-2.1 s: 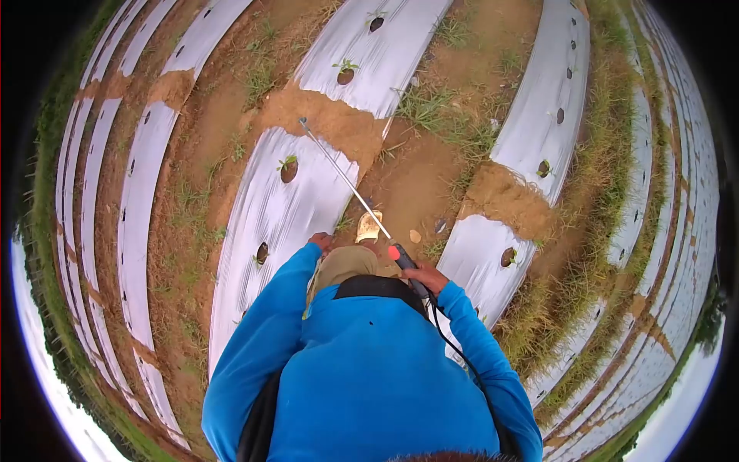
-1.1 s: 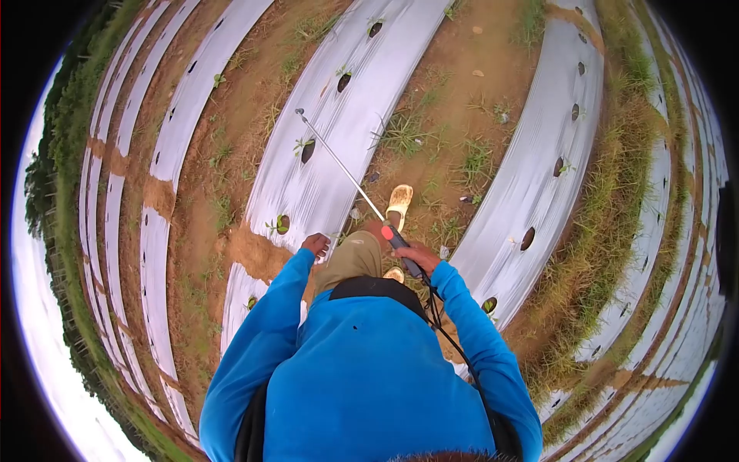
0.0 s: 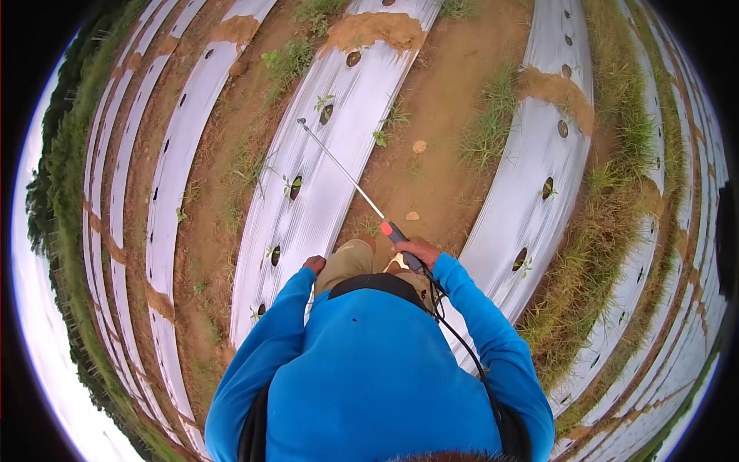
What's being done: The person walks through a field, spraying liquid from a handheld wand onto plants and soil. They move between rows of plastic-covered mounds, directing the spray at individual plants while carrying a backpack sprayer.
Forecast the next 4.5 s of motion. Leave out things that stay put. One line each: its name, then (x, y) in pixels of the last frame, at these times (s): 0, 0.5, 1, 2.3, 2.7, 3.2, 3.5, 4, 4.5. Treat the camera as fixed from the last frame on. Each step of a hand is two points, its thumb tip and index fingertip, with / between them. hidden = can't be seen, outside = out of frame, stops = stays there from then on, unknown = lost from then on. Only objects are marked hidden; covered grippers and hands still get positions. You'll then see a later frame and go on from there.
metal spray wand with grey and red handle: (361, 193) (416, 47) outside outside outside hidden hidden hidden hidden
left hand: (325, 262)/(325, 262) (388, 131)/(385, 139) (431, 30)/(429, 37) outside outside outside outside outside outside
right hand: (398, 247)/(405, 259) (456, 81)/(461, 94) outside outside unknown

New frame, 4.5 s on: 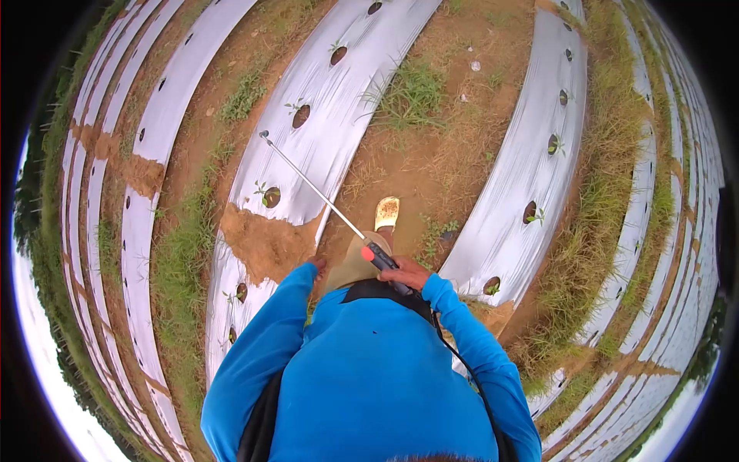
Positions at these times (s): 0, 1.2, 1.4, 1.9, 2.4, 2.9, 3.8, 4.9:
metal spray wand with grey and red handle: (336, 211) outside outside outside outside hidden hidden hidden
left hand: (326, 253)/(326, 259) (453, 4)/(454, 11) outside/(466, 2) outside outside outside outside unknown
right hand: (380, 272)/(387, 272) outside outside outside outside unknown

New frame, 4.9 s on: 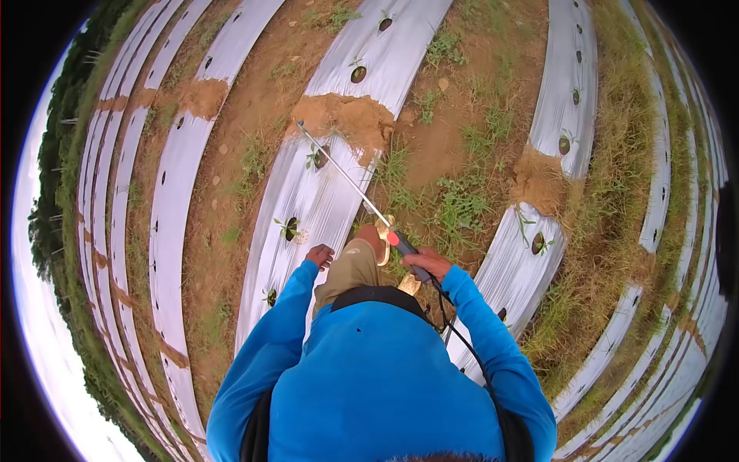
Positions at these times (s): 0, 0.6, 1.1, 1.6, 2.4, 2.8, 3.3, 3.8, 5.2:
metal spray wand with grey and red handle: (365, 199) (409, 17) outside outside outside outside hidden hidden hidden
left hand: (329, 250)/(332, 254) (382, 87)/(382, 96) (430, 10)/(431, 14) outside outside outside outside outside unknown
right hand: (406, 258)/(409, 266) (450, 42)/(451, 57) outside outside outside outside unknown

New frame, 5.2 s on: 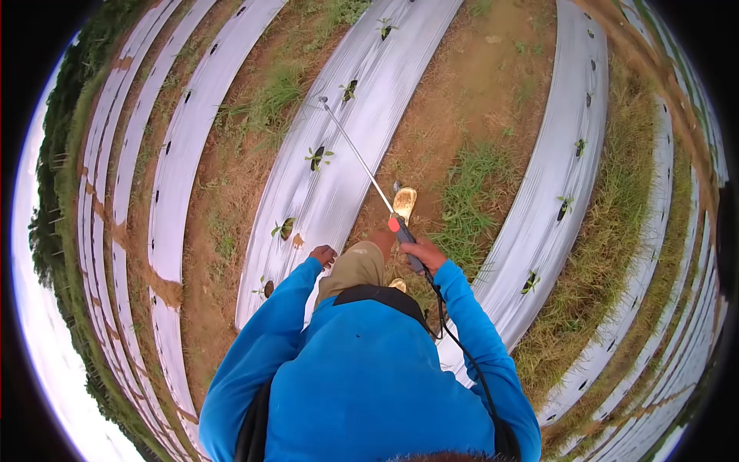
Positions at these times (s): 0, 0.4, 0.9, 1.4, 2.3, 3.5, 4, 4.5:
metal spray wand with grey and red handle: (375, 184) (419, 80) outside outside outside outside hidden hidden
left hand: (333, 252)/(335, 256) (393, 133)/(391, 142) (424, 67)/(423, 72) (461, 9)/(462, 12) outside outside outside outside
right hand: (404, 246)/(405, 251) (466, 120)/(466, 132) (510, 21)/(512, 30) outside outside unknown

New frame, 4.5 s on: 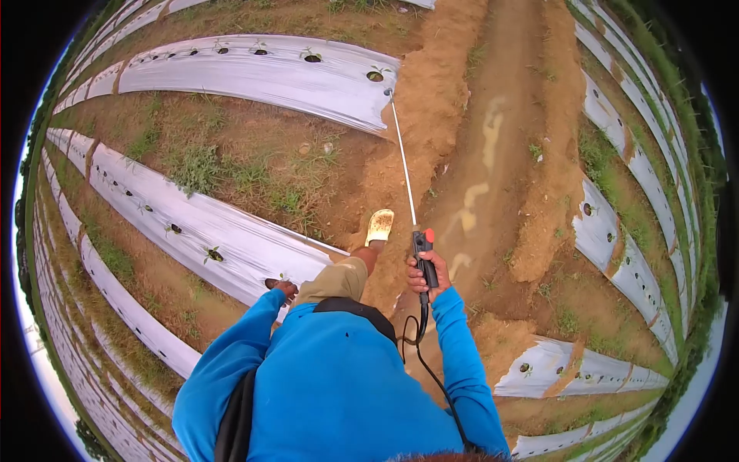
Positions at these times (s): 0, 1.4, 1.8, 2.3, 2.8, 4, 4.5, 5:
metal spray wand with grey and red handle: (411, 202) outside outside outside outside outside stops
left hand: (296, 287)/(296, 291) (376, 40)/(380, 44) (324, 22)/(333, 20) (303, 10)/(310, 11) (293, 12)/(294, 10) outside stops
right hand: (424, 254)/(417, 264) outside outside outside outside outside stops

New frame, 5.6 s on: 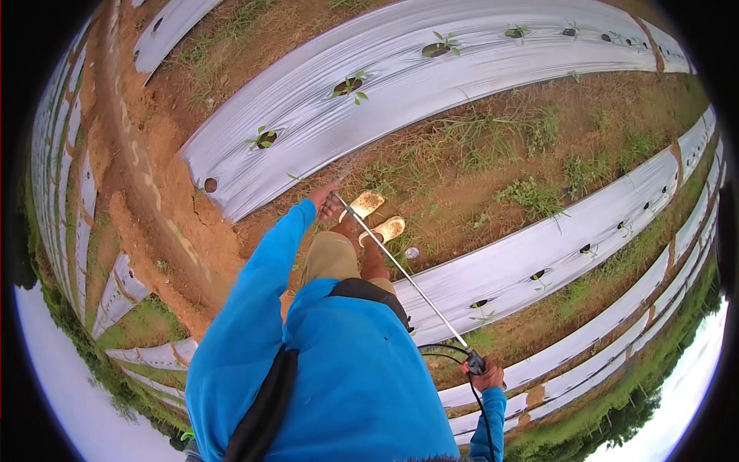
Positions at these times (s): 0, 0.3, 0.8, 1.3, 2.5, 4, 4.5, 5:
metal spray wand with grey and red handle: (411, 281) (465, 217) (563, 168) (638, 134) hidden hidden hidden hidden
left hand: (335, 184)/(335, 201) (349, 189)/(346, 199) (459, 141)/(457, 147) (574, 114)/(571, 118) (664, 94)/(663, 97) unknown
right hand: (470, 369)/(481, 364) (487, 339)/(501, 335) (570, 286)/(566, 278) (648, 215)/(644, 214) (700, 140)/(697, 142) unknown

